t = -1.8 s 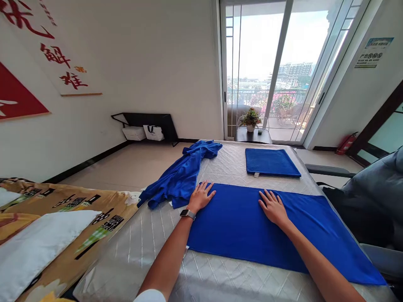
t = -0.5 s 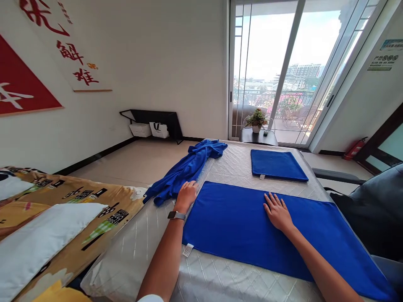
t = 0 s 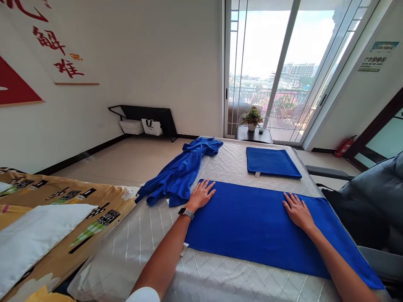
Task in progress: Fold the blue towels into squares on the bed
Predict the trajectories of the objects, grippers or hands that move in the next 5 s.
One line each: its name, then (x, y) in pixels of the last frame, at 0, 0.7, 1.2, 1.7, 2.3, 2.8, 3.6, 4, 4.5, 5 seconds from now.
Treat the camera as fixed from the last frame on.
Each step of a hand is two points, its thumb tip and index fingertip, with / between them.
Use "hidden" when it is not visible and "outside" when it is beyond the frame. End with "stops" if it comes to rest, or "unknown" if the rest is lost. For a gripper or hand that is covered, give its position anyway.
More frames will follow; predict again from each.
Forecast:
left hand: (215, 191)/(215, 182) (212, 188)/(210, 180) (213, 188)/(210, 180) (212, 188)/(210, 179) (212, 188)/(210, 180) (212, 188)/(210, 179) (214, 187)/(213, 179) (240, 250)/(246, 227) (194, 242)/(197, 224) (250, 225)/(253, 214)
right hand: (285, 204)/(285, 194) (268, 200)/(268, 190) (304, 206)/(303, 197) (271, 203)/(271, 192) (315, 207)/(316, 198) (257, 210)/(258, 197) (318, 220)/(322, 207) (252, 234)/(252, 216) (337, 265)/(329, 244) (286, 210)/(286, 198)

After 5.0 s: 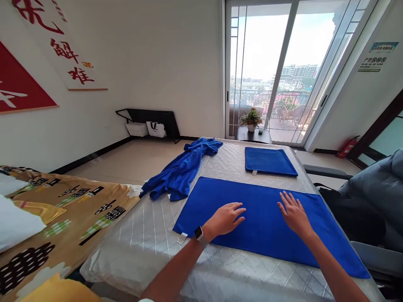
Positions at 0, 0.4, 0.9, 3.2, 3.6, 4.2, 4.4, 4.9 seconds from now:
blue towel: (258, 217) (258, 217) (258, 217) hidden (257, 217) (226, 218) (225, 218) (227, 214)
left hand: (243, 218)/(247, 208) (215, 184)/(215, 178) (210, 183)/(209, 177) unknown
right hand: (279, 205)/(280, 194) (256, 199)/(256, 190) (302, 198)/(305, 193) unknown

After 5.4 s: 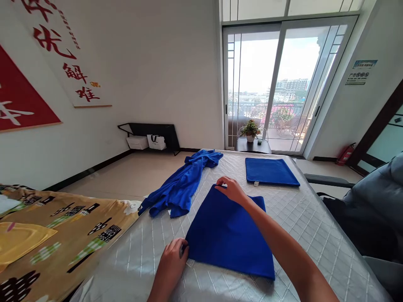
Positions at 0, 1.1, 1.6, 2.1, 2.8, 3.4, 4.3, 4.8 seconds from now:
blue towel: (230, 230) (263, 232) (257, 223) (299, 247) (255, 235) (247, 227) (258, 256) (260, 243)
left hand: (187, 246)/(189, 245) (197, 195)/(195, 182) (195, 192)/(193, 183) (234, 231)/(232, 221) (214, 230)/(215, 230) (204, 243)/(205, 241) (201, 228)/(204, 221) (215, 184)/(214, 183)
right hand: (216, 187)/(217, 186) (292, 205)/(284, 202) (312, 183)/(305, 177) (369, 189)/(358, 178) (237, 226)/(233, 221) (289, 279)/(277, 274) (340, 300)/(329, 287) (326, 213)/(315, 206)

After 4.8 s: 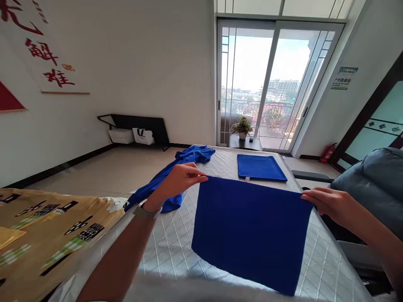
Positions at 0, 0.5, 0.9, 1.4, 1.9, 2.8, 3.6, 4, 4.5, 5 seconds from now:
blue towel: (251, 231) (245, 187) (241, 206) (242, 208) (238, 215) stops
right hand: (309, 204)/(300, 198) (295, 209)/(288, 200) (278, 242)/(270, 236) (280, 247)/(272, 241) (266, 240)/(266, 235) (263, 232)/(264, 218) (257, 208)/(261, 199) (259, 209)/(260, 200) (256, 202)/(259, 194) (255, 197)/(258, 189)

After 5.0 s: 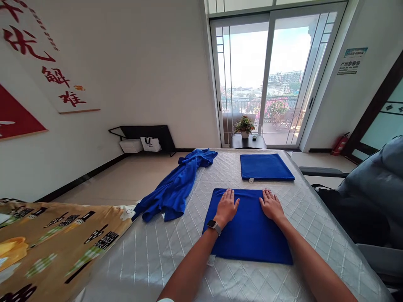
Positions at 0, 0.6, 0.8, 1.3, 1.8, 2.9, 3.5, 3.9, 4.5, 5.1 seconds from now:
left hand: (239, 200)/(234, 191) (232, 196)/(226, 189) (223, 196)/(217, 189) (253, 199)/(251, 192) (231, 198)/(227, 189) (225, 196)/(219, 188) (260, 199)/(256, 192) (222, 196)/(217, 189) (222, 197)/(218, 188) (219, 192)/(219, 185)

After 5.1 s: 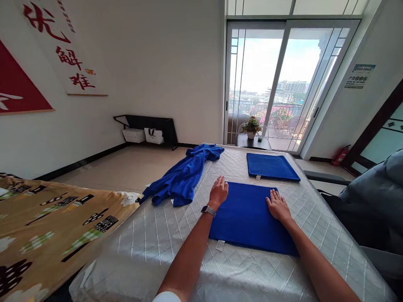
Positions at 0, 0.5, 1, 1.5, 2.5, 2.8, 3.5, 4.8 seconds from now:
left hand: (228, 184)/(227, 178) (246, 201)/(241, 191) (231, 193)/(223, 185) (232, 193)/(224, 185) (266, 216)/(260, 201) (251, 216)/(244, 201) (233, 225)/(225, 208) (270, 272)/(269, 252)
right hand: (267, 198)/(271, 191) (267, 198)/(271, 191) (268, 198)/(271, 190) (271, 209)/(274, 199) (270, 211)/(274, 201) unknown

